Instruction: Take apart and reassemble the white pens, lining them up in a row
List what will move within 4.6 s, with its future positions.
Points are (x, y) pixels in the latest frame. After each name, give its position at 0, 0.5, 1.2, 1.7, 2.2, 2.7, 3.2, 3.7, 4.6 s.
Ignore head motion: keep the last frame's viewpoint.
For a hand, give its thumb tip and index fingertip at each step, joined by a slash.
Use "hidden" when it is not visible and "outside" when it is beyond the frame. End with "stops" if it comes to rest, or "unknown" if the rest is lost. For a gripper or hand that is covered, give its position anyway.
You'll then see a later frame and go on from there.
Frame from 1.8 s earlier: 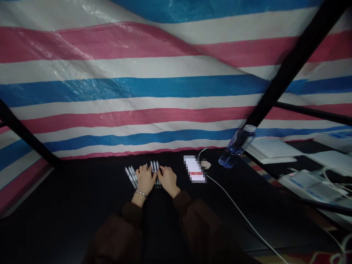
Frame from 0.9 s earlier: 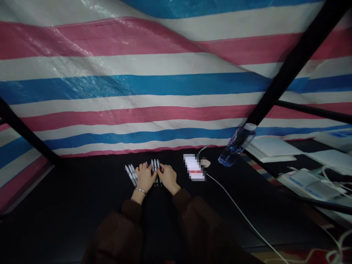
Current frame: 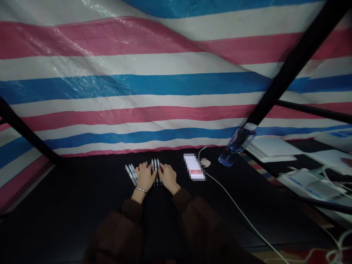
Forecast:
white pen with grey grip: hidden hidden (144, 172) (140, 164) (152, 168) (153, 170) (148, 168) stops
left hand: (155, 170)/(153, 166) (154, 169)/(152, 165) (146, 167)/(144, 171) (142, 162)/(140, 165) (151, 165)/(149, 166) (146, 167)/(145, 174) (139, 163)/(143, 177) (134, 162)/(140, 176) (135, 163)/(141, 177)
right hand: (160, 167)/(158, 165) (159, 167)/(159, 164) (160, 166)/(159, 163) (163, 160)/(159, 166) (164, 158)/(167, 170) (167, 157)/(168, 168) (162, 159)/(166, 169) (160, 160)/(161, 168) (159, 162)/(161, 170)

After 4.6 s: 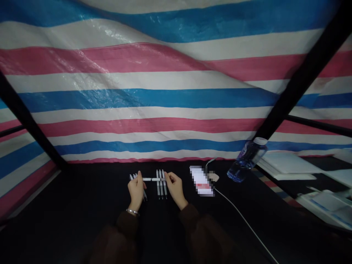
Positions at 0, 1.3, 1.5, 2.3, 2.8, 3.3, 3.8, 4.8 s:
white pen with grey grip: (151, 180) (148, 178) (148, 178) (144, 175) (146, 176) stops
right hand: (165, 173)/(166, 181) (161, 180)/(157, 178) (162, 180)/(156, 178) (172, 172)/(170, 180) (174, 171)/(171, 180) (168, 173)/(169, 182) (166, 175)/(165, 180) (163, 180)/(159, 178)

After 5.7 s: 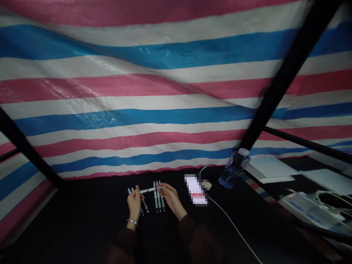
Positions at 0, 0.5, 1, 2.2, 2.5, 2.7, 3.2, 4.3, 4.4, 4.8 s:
white pen with grey grip: (147, 191) (149, 190) (150, 190) (150, 191) (151, 191) (151, 192) (150, 191) (137, 198) stops
left hand: (138, 186)/(143, 198) (139, 186)/(143, 198) (139, 186)/(144, 198) (139, 186)/(144, 198) (139, 186)/(144, 198) (139, 186)/(144, 198) (138, 186)/(143, 198) (130, 184)/(133, 190) (128, 184)/(131, 191) (125, 189)/(127, 200)
right hand: (162, 188)/(160, 185) (162, 184)/(163, 193) (165, 185)/(165, 193) (164, 185)/(169, 195) (163, 184)/(166, 193) (163, 182)/(168, 194) (162, 184)/(169, 195) (162, 184)/(166, 194) stops

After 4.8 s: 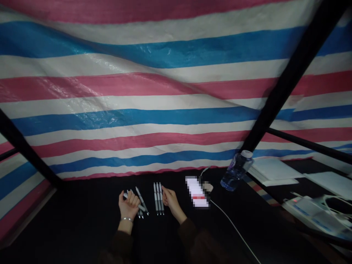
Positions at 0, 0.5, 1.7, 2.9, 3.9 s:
white pen with grey grip: (135, 202) (135, 202) (139, 198) (151, 198) (153, 199)
left hand: (124, 190)/(127, 201) (126, 190)/(127, 201) (128, 190)/(132, 192) (150, 188)/(150, 193) (153, 192)/(153, 188)
right hand: (162, 186)/(166, 197) (162, 186)/(166, 197) (162, 186)/(165, 197) (162, 191)/(161, 187) (162, 192)/(160, 187)

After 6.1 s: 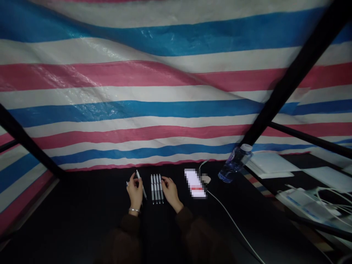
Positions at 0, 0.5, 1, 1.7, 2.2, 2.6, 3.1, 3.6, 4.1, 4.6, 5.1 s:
white pen with grey grip: (141, 184) (141, 178) (150, 181) (152, 183) (153, 185) (150, 184) stops
left hand: (140, 179)/(135, 174) (140, 177)/(138, 178) (146, 179)/(143, 181) (148, 178)/(148, 192) (147, 178)/(144, 191) (145, 177)/(145, 189) stops
right hand: (163, 181)/(161, 177) (164, 178)/(160, 182) (164, 179)/(164, 191) (164, 178)/(168, 189) (164, 178)/(163, 187) (160, 180)/(162, 186) (163, 179)/(164, 190) (161, 180)/(161, 190) (159, 182)/(159, 179) (159, 181)/(158, 181) (158, 182)/(157, 183)

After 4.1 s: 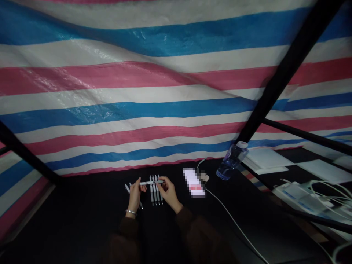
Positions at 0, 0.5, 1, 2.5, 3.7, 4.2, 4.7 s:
white pen with grey grip: (149, 183) (148, 183) (148, 183) (141, 180) (143, 181) (147, 183) (148, 183)
right hand: (158, 183)/(158, 180) (158, 183)/(157, 182) (157, 183)/(156, 184) (163, 178)/(165, 185) (159, 180)/(164, 187) (158, 183)/(158, 183) (158, 181)/(158, 182)

